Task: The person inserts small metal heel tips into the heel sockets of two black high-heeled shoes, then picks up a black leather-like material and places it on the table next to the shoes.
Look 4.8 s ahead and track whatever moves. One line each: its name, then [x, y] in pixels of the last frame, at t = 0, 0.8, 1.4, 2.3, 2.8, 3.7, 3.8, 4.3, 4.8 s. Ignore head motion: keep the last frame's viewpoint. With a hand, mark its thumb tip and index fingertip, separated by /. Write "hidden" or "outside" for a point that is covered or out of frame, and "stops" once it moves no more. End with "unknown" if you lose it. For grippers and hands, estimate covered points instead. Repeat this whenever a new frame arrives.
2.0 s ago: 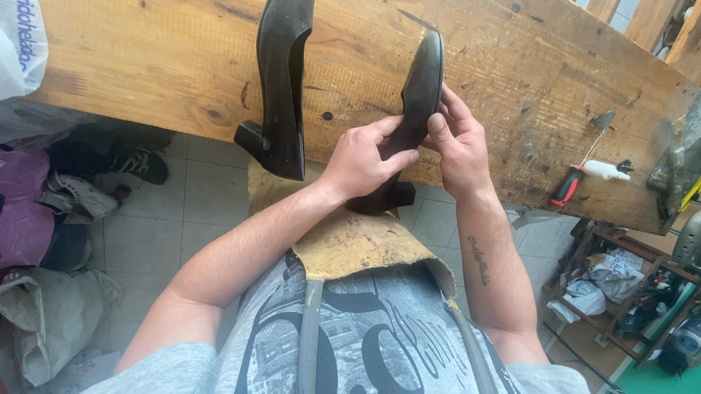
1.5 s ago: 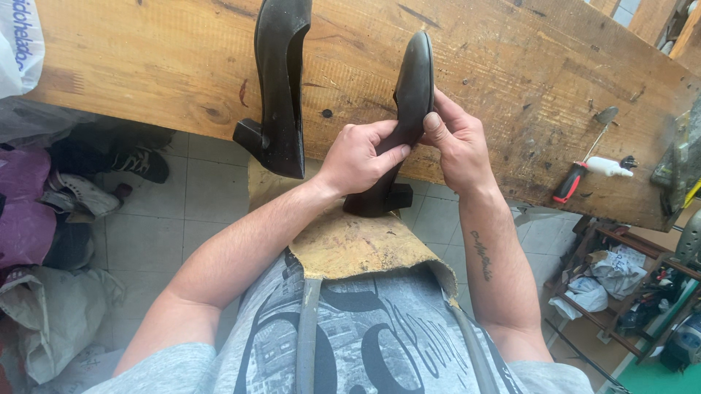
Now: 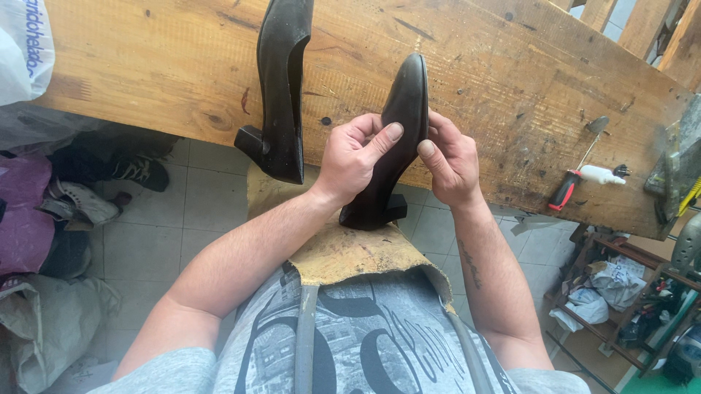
black high-heeled shoe: [395, 144] [392, 161] [392, 162] [384, 150] [392, 155] [387, 159] [388, 158] [394, 160] [398, 153]
left hand: [400, 126]/[395, 142] [436, 139]/[409, 52] [426, 136]/[407, 57] [416, 112]/[380, 53] [422, 122]/[401, 46] [420, 124]/[400, 58] [420, 123]/[401, 56] [429, 125]/[406, 50] [412, 109]/[417, 50]
right hand: [422, 143]/[414, 109] [430, 153]/[417, 116] [431, 156]/[414, 122] [418, 161]/[411, 126] [425, 149]/[419, 130] [426, 146]/[415, 124] [426, 146]/[417, 124] [437, 124]/[432, 131] [449, 140]/[424, 124]

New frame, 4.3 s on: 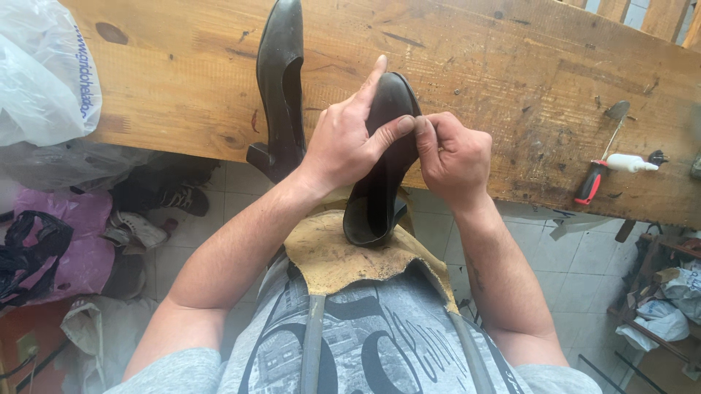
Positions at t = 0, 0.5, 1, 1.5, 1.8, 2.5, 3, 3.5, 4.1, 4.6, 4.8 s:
black high-heeled shoe: [383, 160] [381, 152] [375, 153] [382, 147] [385, 144] [387, 142] [387, 138] [396, 144] [400, 142] stops
left hand: [410, 123]/[383, 58] [384, 109]/[390, 56] [337, 95]/[395, 68] [352, 125]/[372, 92] [380, 166]/[366, 106] [381, 163]/[381, 125] [379, 161]/[382, 125] [388, 171]/[392, 135] [399, 173]/[402, 142] [407, 178]/[410, 148] [409, 184]/[413, 153]
right hand: [419, 121]/[418, 130] [430, 135]/[411, 124] [391, 195]/[385, 165] [394, 188]/[389, 159] [396, 182]/[389, 155] [397, 183]/[393, 158] [395, 183]/[392, 162] [419, 167]/[438, 131] [392, 155]/[421, 97] [397, 151]/[429, 105] [401, 154]/[431, 108]

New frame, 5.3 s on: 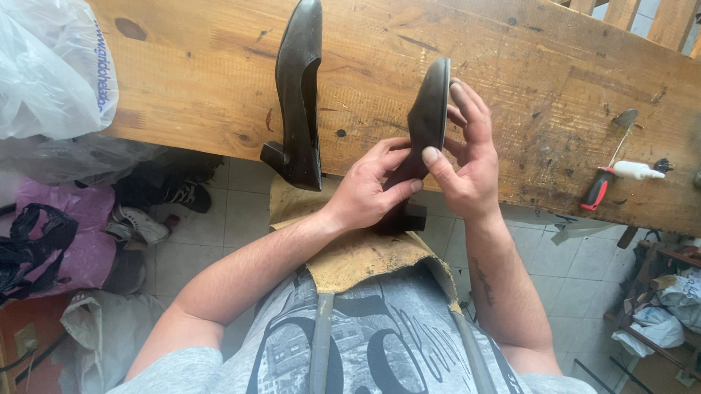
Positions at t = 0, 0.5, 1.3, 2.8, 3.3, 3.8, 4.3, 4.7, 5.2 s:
black high-heeled shoe: [419, 144] [416, 150] [410, 125] [555, 104] [565, 122] [586, 170] hidden hidden hidden
left hand: [422, 184]/[424, 151] [413, 178]/[417, 157] [417, 174]/[393, 135] [488, 148]/[485, 111] [526, 165]/[495, 128] [492, 282]/[492, 281] outside outside/[306, 392] outside
right hand: [425, 148]/[454, 94] [436, 127]/[443, 87] [434, 145]/[427, 128] [556, 186]/[543, 135] [517, 181]/[532, 138] [464, 270]/[475, 261] [273, 390]/[277, 386] outside outside

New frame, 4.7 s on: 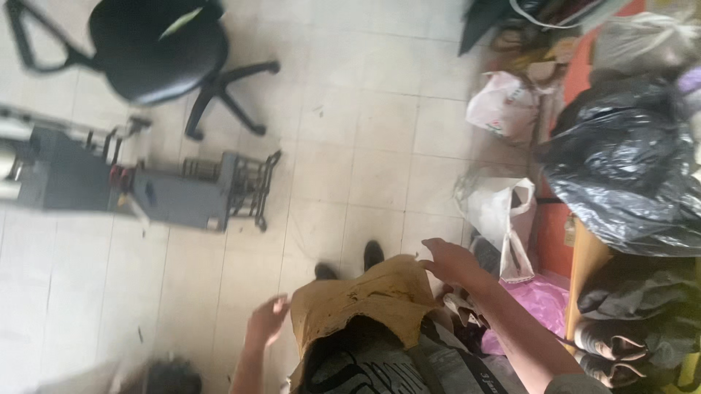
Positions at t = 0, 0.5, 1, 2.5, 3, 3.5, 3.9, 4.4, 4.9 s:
left hand: [290, 304]/[290, 298] [293, 172]/[293, 174] outside unknown
right hand: [419, 260]/[421, 245] [454, 124]/[462, 119] outside outside outside outside outside outside outside

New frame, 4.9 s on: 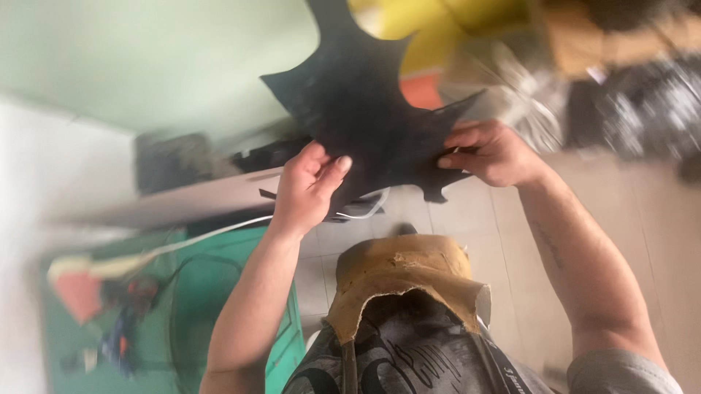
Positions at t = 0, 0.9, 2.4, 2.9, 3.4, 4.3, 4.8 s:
black leather-like sheet: [367, 115] [681, 296] outside outside outside outside outside
left hand: [343, 168]/[339, 166] outside outside outside outside outside outside
right hand: [442, 164]/[443, 160] outside outside outside outside outside outside

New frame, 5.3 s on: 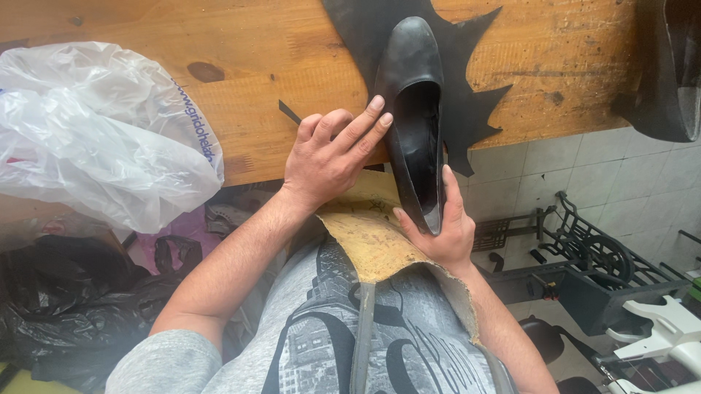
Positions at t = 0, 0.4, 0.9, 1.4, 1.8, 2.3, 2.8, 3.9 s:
black high-heeled shoe: [413, 120] [414, 120] [551, 137] [505, 151] [485, 153] [496, 152] [475, 165] [588, 95]
left hand: [372, 142]/[388, 117] [378, 145]/[387, 114] [378, 145]/[374, 116] [438, 175]/[444, 119] [456, 224]/[456, 146] [453, 247]/[470, 185] [452, 205]/[446, 122] [369, 169]/[365, 117]
right hand: [397, 210]/[448, 170] [401, 212]/[452, 171] [531, 225]/[556, 188] [520, 258]/[512, 197] [479, 254]/[506, 201] [483, 251]/[507, 200] [488, 269]/[492, 208] [545, 187]/[611, 153]

